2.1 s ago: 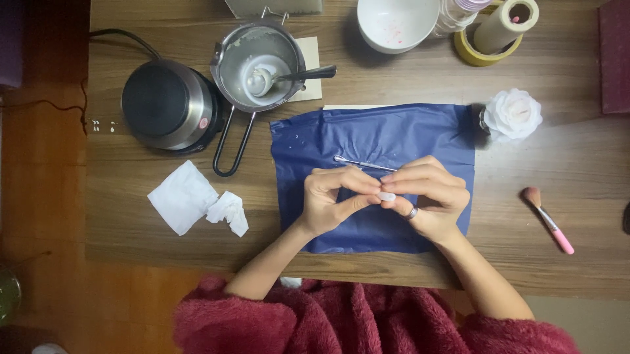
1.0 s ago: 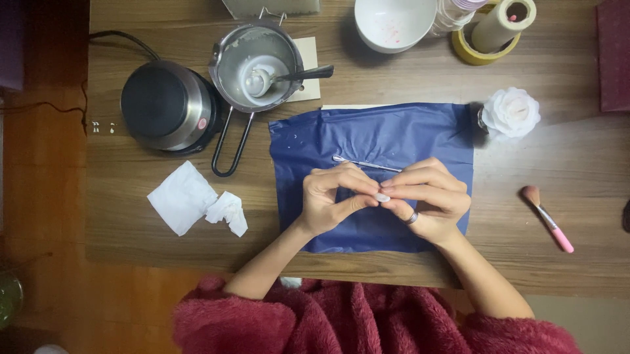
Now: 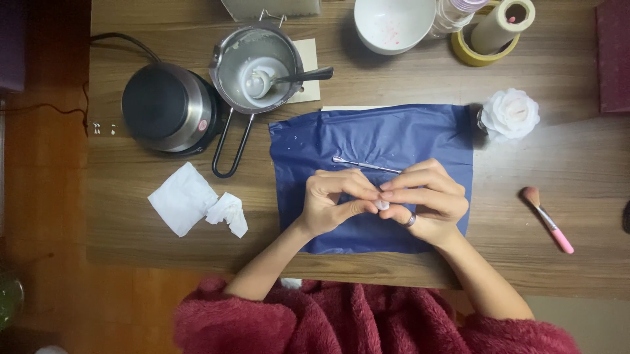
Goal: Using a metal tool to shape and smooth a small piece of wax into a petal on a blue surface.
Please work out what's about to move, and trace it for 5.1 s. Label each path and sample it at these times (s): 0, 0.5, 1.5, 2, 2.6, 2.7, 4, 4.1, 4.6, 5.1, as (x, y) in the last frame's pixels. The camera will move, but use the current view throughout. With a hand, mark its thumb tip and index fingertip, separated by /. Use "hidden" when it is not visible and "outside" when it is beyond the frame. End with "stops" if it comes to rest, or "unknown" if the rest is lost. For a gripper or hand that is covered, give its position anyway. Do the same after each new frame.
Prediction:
white wax flower bud on a thin stem: (382, 205) (384, 207) (387, 202) (386, 185) (393, 181) (393, 181) (394, 190) (396, 188) (395, 179) (348, 132)
left hand: (382, 208)/(382, 202) (384, 210)/(382, 203) (382, 203)/(382, 192) (378, 187)/(377, 180) (379, 185)/(381, 178) (377, 185)/(379, 178) (381, 194)/(380, 178) (379, 185)/(383, 179) (378, 181)/(381, 183) (336, 145)/(340, 131)
right hand: (379, 211)/(385, 197) (380, 213)/(383, 201) (385, 212)/(385, 194) (379, 193)/(382, 178) (387, 187)/(390, 173) (381, 193)/(387, 169) (379, 197)/(383, 184) (382, 193)/(384, 180) (376, 187)/(378, 178) (365, 169)/(360, 174)

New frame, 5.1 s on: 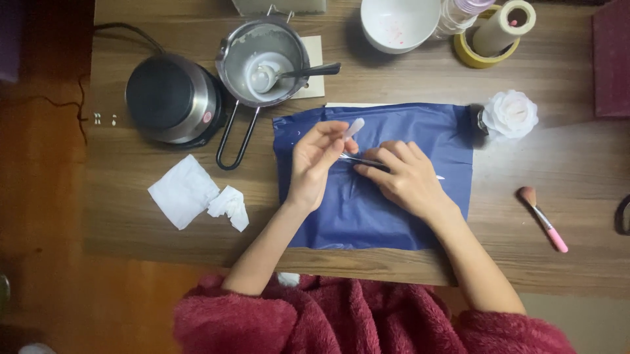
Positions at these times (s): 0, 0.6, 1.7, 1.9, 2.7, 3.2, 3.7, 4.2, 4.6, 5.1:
white wax flower bud on a thin stem: (354, 128) (358, 118) (354, 113) (360, 111) (355, 109) stops
thin metal sculpting tool: (368, 161) (316, 172) (430, 145) (432, 171) (421, 142) (384, 176) (388, 181) (387, 180) (392, 179) (386, 180)
left hand: (342, 140)/(346, 127) (340, 126)/(349, 120) (340, 138)/(354, 143) (354, 149)/(357, 128) (352, 160)/(354, 126) stops
right hand: (370, 165)/(364, 171) (367, 166)/(356, 168) (447, 138)/(442, 118) (453, 149)/(442, 138) (433, 150)/(438, 119) (401, 170)/(402, 168) (400, 174)/(400, 171) (400, 176)/(402, 174) (405, 174)/(407, 170) (401, 176)/(399, 174)

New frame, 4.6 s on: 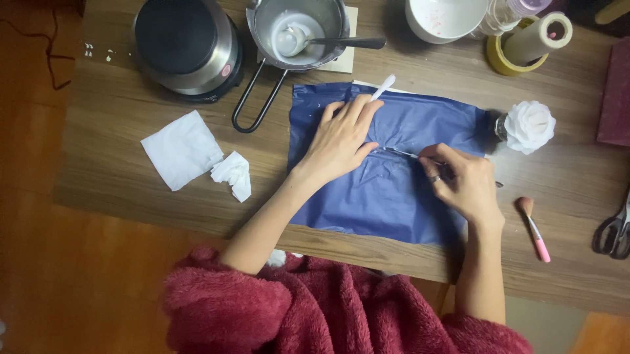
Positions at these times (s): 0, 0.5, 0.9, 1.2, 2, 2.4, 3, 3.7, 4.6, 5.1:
thin metal sculpting tool: (433, 162) (426, 163) (436, 163) (428, 164) (427, 164) (427, 164) (425, 164) (428, 167) (418, 166) (418, 165)
right hand: (422, 165)/(425, 161) (417, 167)/(417, 164) (423, 162)/(421, 157) (417, 166)/(416, 163) (415, 166)/(420, 168) (415, 169)/(418, 167) (413, 168)/(416, 165) (422, 171)/(420, 167) (414, 171)/(415, 170) (413, 168)/(412, 164)

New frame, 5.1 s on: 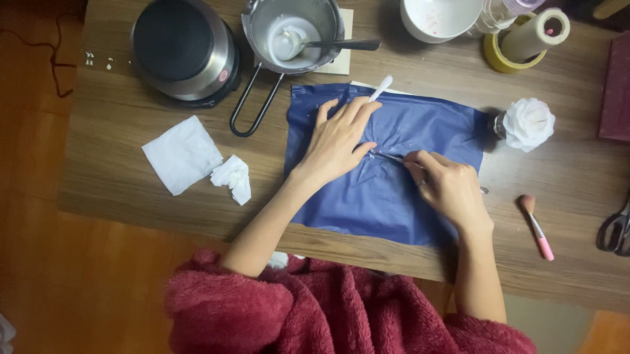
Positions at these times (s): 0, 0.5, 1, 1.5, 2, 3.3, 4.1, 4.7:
white wax flower bud on a thin stem: (382, 88) (381, 87) (388, 89) (397, 91) (317, 22) outside (118, 3) (81, 41)
thin metal sculpting tool: (416, 165) (416, 166) (438, 164) (431, 161) (445, 158) (406, 178) stops
steel melting pot with black handle and spoon: (293, 30) (293, 30) (293, 30) (293, 30) (293, 30) (293, 30) (282, 31) outside
left hand: (371, 144)/(379, 106) (368, 142)/(380, 105) (373, 137)/(384, 107) (391, 138)/(395, 113) (336, 81)/(325, 88) (313, 10)/(301, 7) (140, 47)/(143, 33) (117, 80)/(107, 60)
right hand: (412, 168)/(410, 163) (413, 168)/(414, 167) (424, 160)/(423, 158) (420, 155)/(419, 155) (440, 151)/(438, 151) (358, 164)/(360, 163) (264, 99)/(265, 79) (220, 107)/(215, 83)

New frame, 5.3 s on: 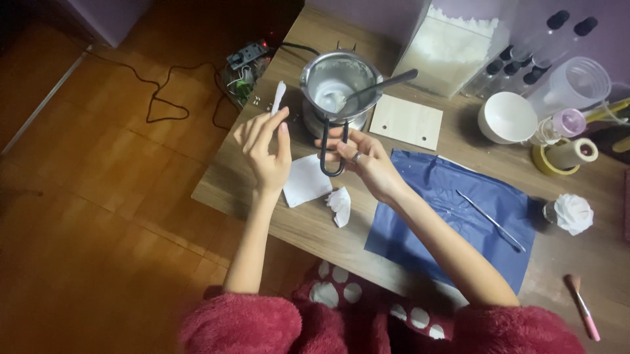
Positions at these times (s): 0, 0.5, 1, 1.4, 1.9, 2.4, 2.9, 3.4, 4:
white wax flower bud on a thin stem: (279, 96) (411, 168) (479, 160) (465, 161) (463, 161) (460, 159) (459, 158) (464, 161) (469, 165)
left hand: (283, 121)/(289, 110) (400, 198)/(413, 188) (464, 191)/(482, 169) (447, 200)/(469, 172) (446, 199)/(469, 170) (444, 200)/(467, 169) (443, 200)/(465, 169) (448, 190)/(452, 182) (439, 193)/(445, 192)
right hand: (338, 141)/(328, 130) (424, 163)/(412, 153) (462, 211)/(462, 207) (457, 210)/(457, 208) (469, 207)/(468, 204) (458, 210)/(464, 215) (468, 207)/(471, 205) (440, 130)/(451, 127) (342, 83)/(346, 77)

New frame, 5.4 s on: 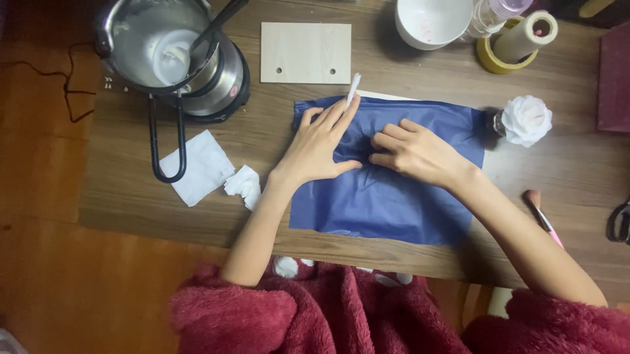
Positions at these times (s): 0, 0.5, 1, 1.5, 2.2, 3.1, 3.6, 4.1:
white wax flower bud on a thin stem: (353, 88) (355, 85) hidden hidden (366, 163) (335, 151) (335, 149) (323, 146)
left hand: (357, 167)/(360, 98) (357, 159)/(360, 98) (356, 136)/(348, 138) (346, 132)/(349, 125) (320, 165)/(325, 183) (343, 145)/(344, 138) (350, 152)/(349, 138) (344, 154)/(346, 142)
right hand: (376, 156)/(377, 157) (371, 154)/(376, 149) (182, 40)/(191, 40) (151, 20)/(152, 21) (338, 181)/(341, 144) (340, 144)/(334, 146) (341, 147)/(333, 150) (333, 153)/(333, 157)

